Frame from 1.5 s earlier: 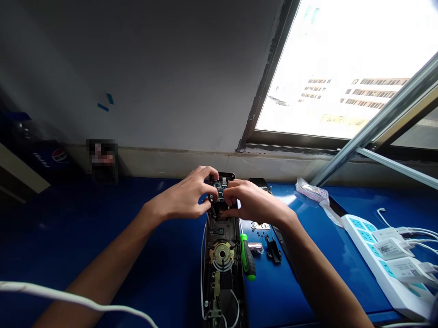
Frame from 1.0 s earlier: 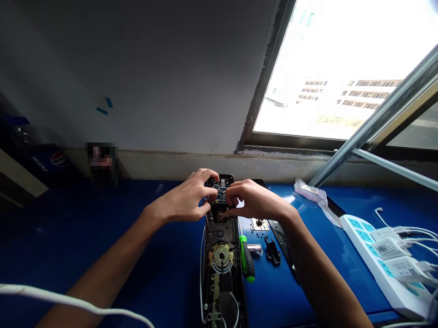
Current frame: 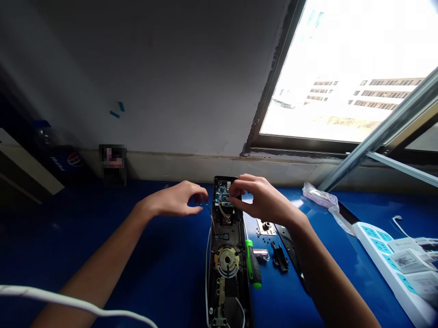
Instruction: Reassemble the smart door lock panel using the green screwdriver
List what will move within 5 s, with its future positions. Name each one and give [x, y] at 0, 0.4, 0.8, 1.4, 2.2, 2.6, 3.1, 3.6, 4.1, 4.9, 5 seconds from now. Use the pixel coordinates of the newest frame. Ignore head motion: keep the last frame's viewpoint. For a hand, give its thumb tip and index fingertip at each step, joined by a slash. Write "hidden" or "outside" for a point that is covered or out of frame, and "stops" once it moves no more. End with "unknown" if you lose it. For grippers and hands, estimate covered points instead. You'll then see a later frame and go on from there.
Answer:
thin white lock cable: [208, 244] [208, 246] [203, 248] [202, 244] [210, 245] [216, 243] [219, 243] [218, 241] [210, 242] stops
left hand: [203, 209]/[208, 206] [207, 215]/[210, 212] [211, 228]/[217, 211] [217, 215]/[214, 205] [207, 202]/[205, 194] [218, 206]/[217, 204] [213, 217]/[216, 214] [226, 222]/[214, 206] [220, 223]/[217, 196] [213, 208]/[211, 195] [213, 207]/[211, 195]
right hand: [232, 199]/[232, 199] [222, 204]/[219, 202] [229, 203]/[224, 204] [232, 203]/[225, 204] [223, 206]/[214, 209] [228, 205]/[221, 209] [231, 204]/[225, 208] [228, 203]/[225, 209] [221, 205]/[217, 208] stops

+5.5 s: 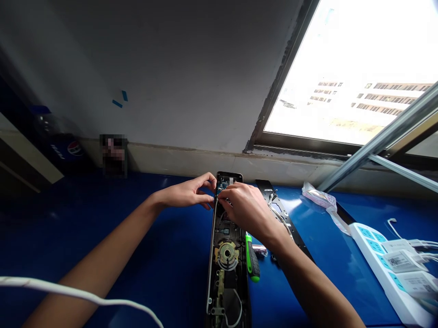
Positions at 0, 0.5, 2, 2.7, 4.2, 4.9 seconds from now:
thin white lock cable: [213, 237] [213, 237] [215, 241] [222, 251] [214, 254] [202, 224]
left hand: [218, 201]/[215, 191] [217, 201]/[215, 191] [219, 212]/[217, 195] [223, 217]/[218, 196] [218, 214]/[209, 204] [211, 201]/[204, 190]
right hand: [223, 198]/[222, 207] [224, 198]/[222, 205] [234, 205]/[224, 206] [229, 212]/[217, 206] [246, 203]/[238, 201] [233, 206]/[226, 201]

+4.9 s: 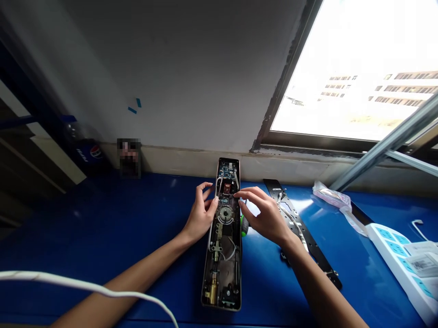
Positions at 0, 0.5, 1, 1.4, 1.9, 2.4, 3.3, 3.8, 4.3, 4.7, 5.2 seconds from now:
gray ribbon cable: [237, 181] [237, 181] [237, 181] [237, 181] [237, 181] [237, 181] [237, 181] [237, 181] [243, 193] stops
left hand: [219, 198]/[212, 188] [219, 226]/[215, 207] [218, 241]/[220, 215] [218, 242]/[218, 217] [218, 248]/[220, 223] [224, 191]/[221, 176] [223, 183]/[227, 169] [223, 178]/[224, 166] [234, 184]/[241, 177] [235, 185]/[239, 182] [235, 186]/[239, 183]
right hand: [240, 203]/[233, 198] [225, 224]/[216, 223] [228, 262]/[228, 264] [232, 266]/[235, 276] [248, 222]/[245, 223] [242, 205]/[243, 206] [246, 195]/[243, 192] [250, 202]/[251, 198] [247, 201]/[245, 202] stops

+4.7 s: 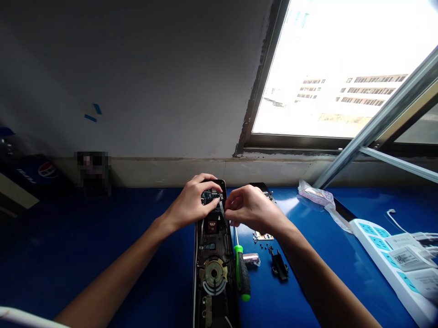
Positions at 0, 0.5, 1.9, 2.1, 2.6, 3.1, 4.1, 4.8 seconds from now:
gray ribbon cable: [222, 211] [223, 213] [223, 212] [222, 211] [218, 222] hidden hidden hidden
left hand: [217, 198]/[222, 193] [218, 198]/[222, 195] [219, 198]/[223, 196] [219, 197]/[223, 196] [211, 209]/[223, 214] [214, 227]/[227, 229] [213, 226]/[226, 223] [213, 224]/[224, 222]
right hand: [231, 216]/[229, 217] [230, 216]/[226, 216] [228, 208]/[229, 206] [227, 208]/[228, 206] [229, 237]/[233, 221] [229, 240]/[232, 226] [223, 232]/[226, 221] [221, 229]/[225, 216]

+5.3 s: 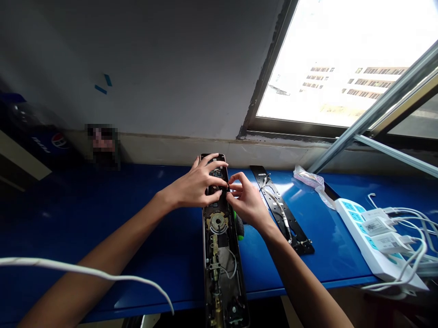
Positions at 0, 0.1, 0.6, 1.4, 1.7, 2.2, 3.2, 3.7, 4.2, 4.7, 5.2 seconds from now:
left hand: [220, 193]/[228, 191] [220, 192]/[228, 191] [218, 193]/[228, 191] [223, 208]/[229, 215] [230, 226]/[233, 236] [232, 237]/[233, 250] [215, 188]/[220, 188] [210, 180]/[217, 179] [206, 179]/[223, 172] [210, 191]/[211, 165] [210, 192]/[209, 167]
right hand: [228, 195]/[229, 186] [228, 195]/[228, 186] [226, 195]/[229, 186] [233, 218]/[236, 206] [239, 244]/[241, 232] [246, 271]/[244, 250] [240, 197]/[242, 196] [223, 192]/[226, 192] [217, 185]/[225, 188] [217, 168]/[213, 169] [214, 177]/[207, 177]

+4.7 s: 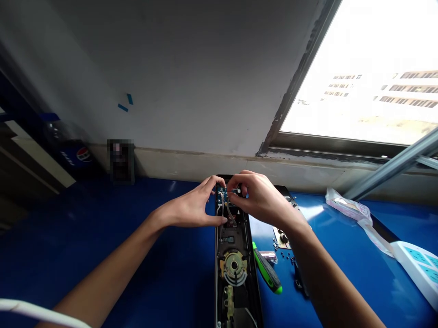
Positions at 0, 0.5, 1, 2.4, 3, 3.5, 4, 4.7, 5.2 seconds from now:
gray ribbon cable: [229, 210] [237, 220] [238, 220] hidden hidden hidden hidden hidden [237, 214]
left hand: [226, 223]/[228, 189] [226, 224]/[225, 191] [218, 218]/[225, 193] [226, 216]/[225, 191] stops
right hand: [235, 195]/[231, 195] [232, 203]/[223, 203] [231, 204]/[225, 209] [229, 206]/[218, 207] [228, 207]/[219, 208] [229, 208]/[219, 206] [230, 208]/[219, 207] [227, 205]/[220, 205] [227, 196]/[222, 198]

